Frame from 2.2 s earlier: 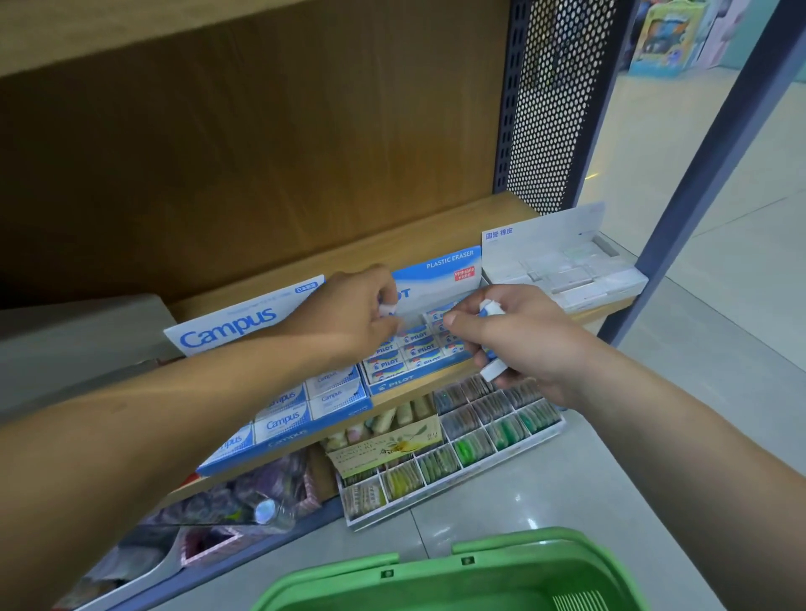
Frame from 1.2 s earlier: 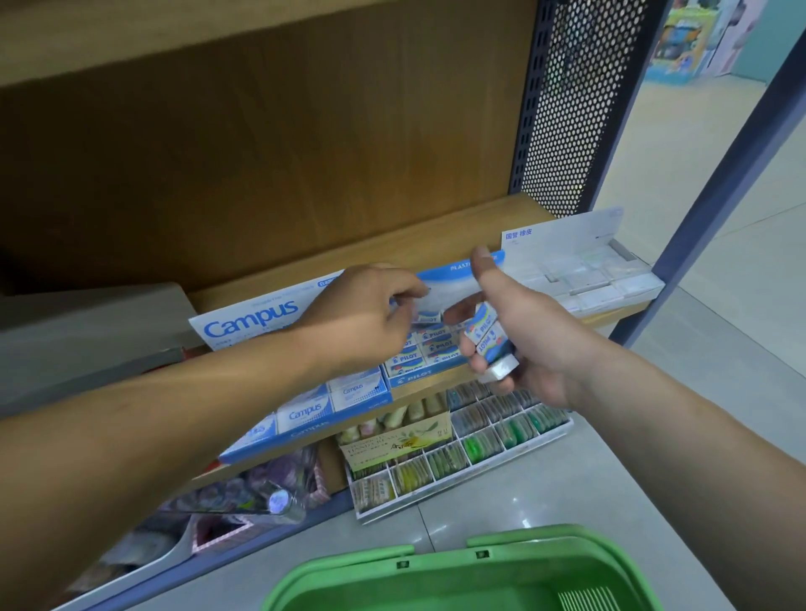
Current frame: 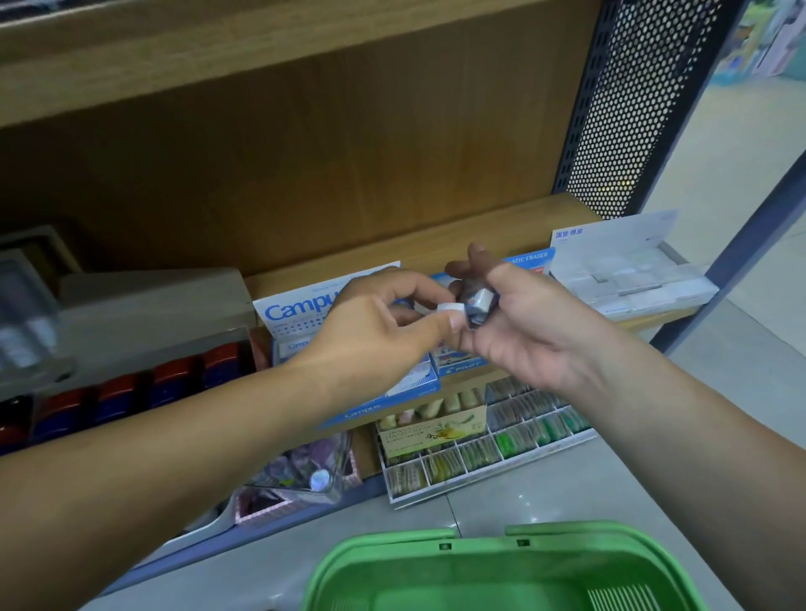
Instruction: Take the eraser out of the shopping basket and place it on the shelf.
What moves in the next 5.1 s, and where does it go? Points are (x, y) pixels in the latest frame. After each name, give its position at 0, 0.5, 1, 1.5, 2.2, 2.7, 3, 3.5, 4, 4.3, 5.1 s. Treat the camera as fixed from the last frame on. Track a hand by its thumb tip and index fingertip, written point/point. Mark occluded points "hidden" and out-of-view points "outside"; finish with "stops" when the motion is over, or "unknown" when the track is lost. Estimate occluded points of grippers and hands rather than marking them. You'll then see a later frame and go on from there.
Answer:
white wrapped eraser: (451, 311) (464, 305) (570, 315) (598, 259) hidden hidden hidden hidden hidden hidden hidden
blue and white Pilot eraser: hidden hidden hidden hidden hidden (548, 383) (546, 408) (543, 446) (522, 431) (527, 430) (468, 300)
blue and white Pilot eraser: hidden hidden hidden hidden hidden hidden (504, 327) (513, 352) (579, 418) (570, 412) (555, 301)
bunch of blue and white erasers: (479, 302) (529, 330) (624, 354) (642, 350) (665, 345) (586, 395) (529, 373) (577, 383) (608, 425) (623, 445) hidden
left hand: (459, 317)/(453, 310) (453, 293)/(454, 295) (575, 329)/(563, 305) (593, 262)/(598, 251) (646, 309)/(646, 286) (536, 345)/(537, 339) (491, 338)/(491, 320) (526, 367)/(512, 350) (519, 436)/(517, 424) (526, 439)/(526, 429) (469, 303)/(466, 289)
right hand: (467, 248)/(446, 275) (485, 287)/(488, 304) (575, 322)/(570, 333) (674, 286)/(674, 256) (663, 262)/(624, 289) (541, 359)/(522, 356) (498, 353)/(485, 336) (519, 352)/(519, 353) (588, 419)/(592, 418) (580, 416)/(582, 409) (567, 304)/(568, 304)

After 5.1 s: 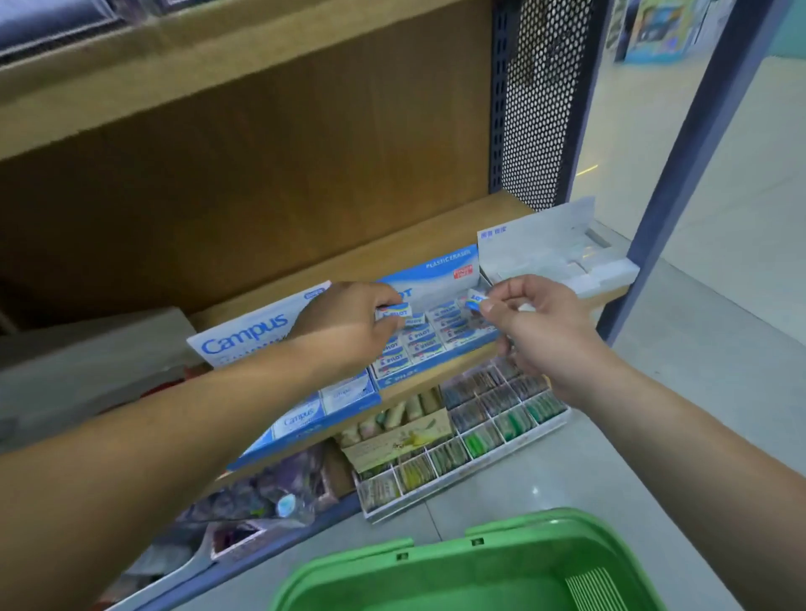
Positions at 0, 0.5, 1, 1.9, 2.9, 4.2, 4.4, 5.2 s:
blue and white Pilot eraser: (393, 311) (376, 326) hidden hidden hidden hidden hidden hidden
blue and white Pilot eraser: (477, 301) (468, 312) (443, 318) (456, 322) hidden hidden hidden hidden
bunch of blue and white erasers: hidden hidden hidden (557, 348) (488, 297) hidden hidden hidden
blue and white Pilot eraser: hidden hidden hidden hidden hidden (436, 342) (454, 339) (405, 355)
blue and white Pilot eraser: hidden hidden hidden hidden hidden (495, 300) (518, 290) (459, 338)
left hand: (399, 313)/(399, 299) (383, 331)/(371, 332) (372, 328)/(375, 337) (453, 326)/(452, 312) (509, 342)/(483, 318) (420, 345)/(431, 313) (440, 340)/(449, 319) (385, 356)/(408, 351)
right hand: (488, 303)/(490, 303) (471, 314)/(475, 310) (455, 317)/(456, 312) (523, 329)/(512, 308) (478, 326)/(454, 295) (501, 307)/(491, 297) (531, 289)/(524, 279) (456, 342)/(459, 327)

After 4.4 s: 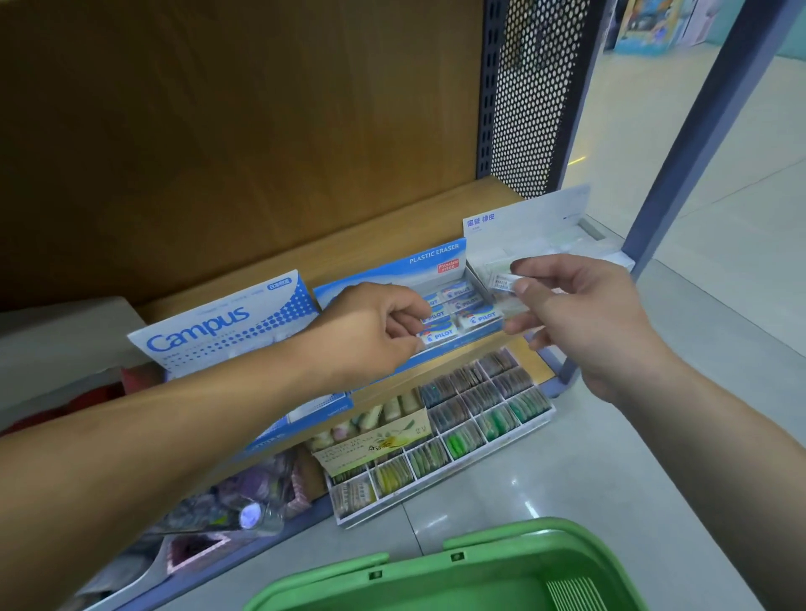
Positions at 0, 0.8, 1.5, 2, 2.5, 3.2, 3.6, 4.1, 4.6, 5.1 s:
blue and white Pilot eraser: (436, 336) (381, 354) (411, 347) hidden hidden hidden hidden hidden hidden hidden
blue and white Pilot eraser: (508, 283) (441, 335) (445, 334) hidden hidden hidden hidden hidden hidden hidden
left hand: (420, 338)/(431, 314) (359, 356)/(384, 350) (406, 347)/(404, 336) outside outside outside outside outside outside outside
right hand: (521, 283)/(514, 272) (438, 340)/(441, 323) (455, 334)/(447, 317) outside outside outside outside outside outside outside

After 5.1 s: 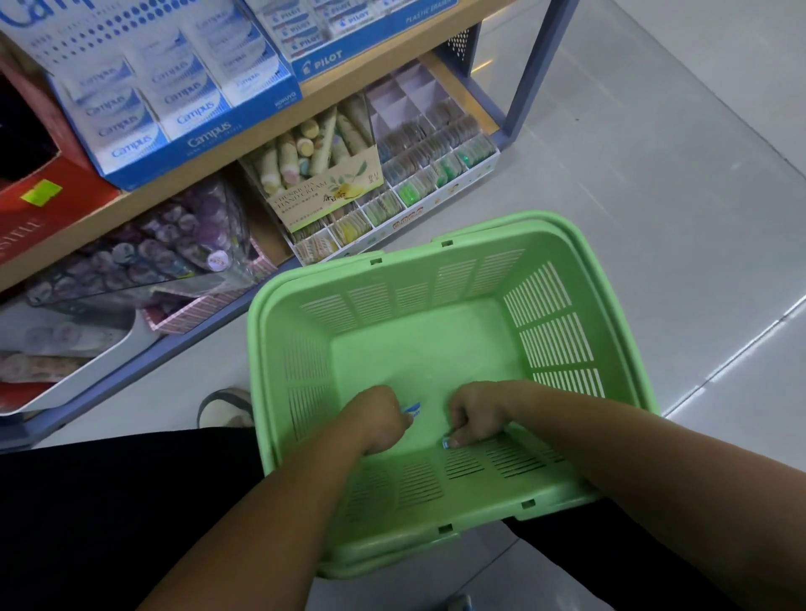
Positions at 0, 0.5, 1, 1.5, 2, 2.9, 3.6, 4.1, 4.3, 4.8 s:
white wrapped eraser: hidden (395, 395) (380, 368) (245, 124) outside outside outside outside outside outside
blue and white Pilot eraser: (412, 409) (420, 395) (406, 361) (290, 84) outside outside hidden hidden hidden hidden
bunch of blue and white erasers: (447, 442) (450, 445) (464, 386) (362, 63) outside outside outside outside outside hidden
left hand: (410, 413)/(394, 423) (415, 395)/(402, 403) (403, 365)/(391, 376) (333, 127)/(308, 155) outside outside outside outside outside outside
right hand: (447, 449)/(463, 433) (446, 446)/(471, 437) (428, 369)/(444, 383) (336, 81)/(324, 136) outside (364, 17)/outside outside outside outside outside

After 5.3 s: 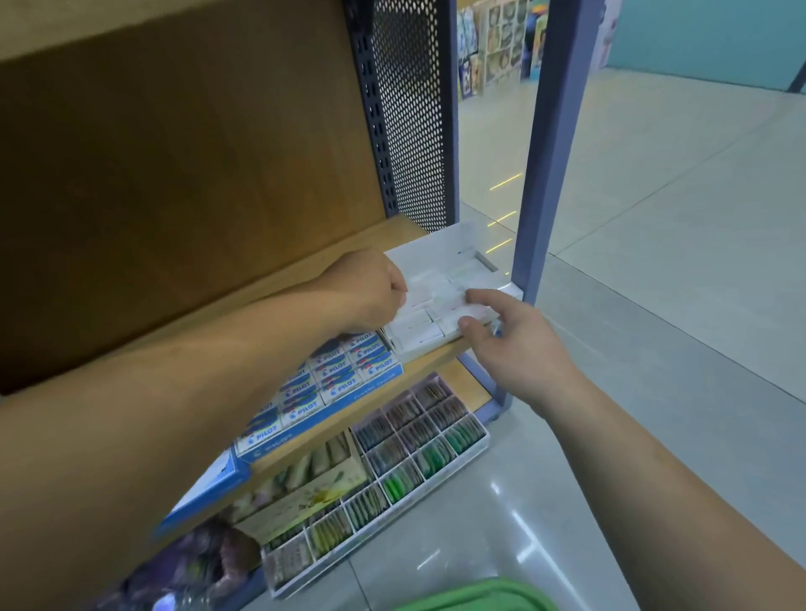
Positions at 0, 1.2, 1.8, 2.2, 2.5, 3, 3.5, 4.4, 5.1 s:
white wrapped eraser: (417, 297) (447, 302) hidden hidden hidden hidden hidden hidden hidden
bunch of blue and white erasers: hidden hidden (368, 392) (316, 395) (360, 339) (411, 348) (406, 360) (397, 371) (405, 375)
blue and white Pilot eraser: hidden hidden (303, 369) (269, 366) (263, 364) (321, 359) (360, 352) hidden hidden
blue and white Pilot eraser: hidden hidden hidden hidden hidden hidden hidden (344, 346) (332, 367)
left hand: (401, 291)/(400, 306) (429, 294)/(430, 293) (300, 381)/(308, 328) (262, 365)/(269, 350) (263, 376)/(257, 360) (319, 369)/(313, 360) (344, 352)/(357, 340) (333, 352)/(366, 322) (315, 370)/(325, 358)
right hand: (467, 313)/(466, 286) (476, 310)/(485, 279) (315, 350)/(330, 377) (269, 366)/(285, 384) (317, 344)/(325, 349) (382, 352)/(375, 355) (385, 306)/(390, 343) (371, 288)/(361, 329) (388, 357)/(365, 350)

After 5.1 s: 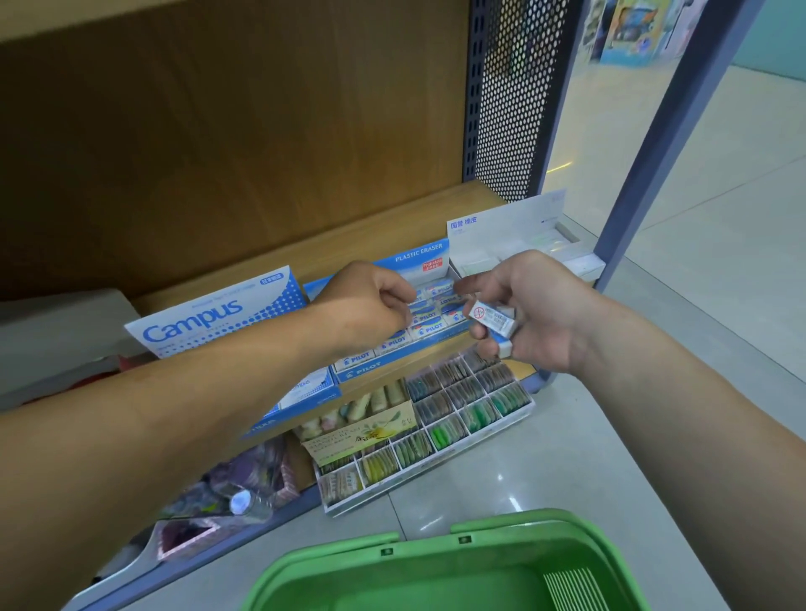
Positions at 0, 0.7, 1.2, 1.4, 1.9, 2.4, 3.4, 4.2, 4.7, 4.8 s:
bunch of blue and white erasers: (494, 322) (461, 327) (458, 328) (443, 296) hidden hidden hidden hidden hidden hidden
blue and white Pilot eraser: hidden (388, 295) (387, 322) hidden hidden hidden hidden hidden hidden hidden
blue and white Pilot eraser: hidden hidden hidden hidden (358, 284) (331, 304) (352, 331) hidden hidden hidden
blue and white Pilot eraser: hidden hidden hidden hidden (406, 316) (410, 274) (420, 287) (363, 294) (342, 317) (349, 319)
left hand: (404, 310)/(412, 301) (372, 302)/(374, 291) (384, 323)/(383, 336) (381, 296)/(391, 299) (366, 290)/(369, 272) (326, 315)/(328, 284) (357, 332)/(352, 325) (356, 297)/(355, 285) (338, 327)/(351, 307) (345, 328)/(350, 317)
right hand: (483, 303)/(455, 296) (447, 320)/(415, 283) (437, 311)/(429, 284) (413, 323)/(413, 273) (379, 338)/(390, 243) (412, 285)/(409, 276) (431, 299)/(424, 288) (380, 315)/(377, 297) (385, 322)/(389, 318) (383, 334)/(385, 323)

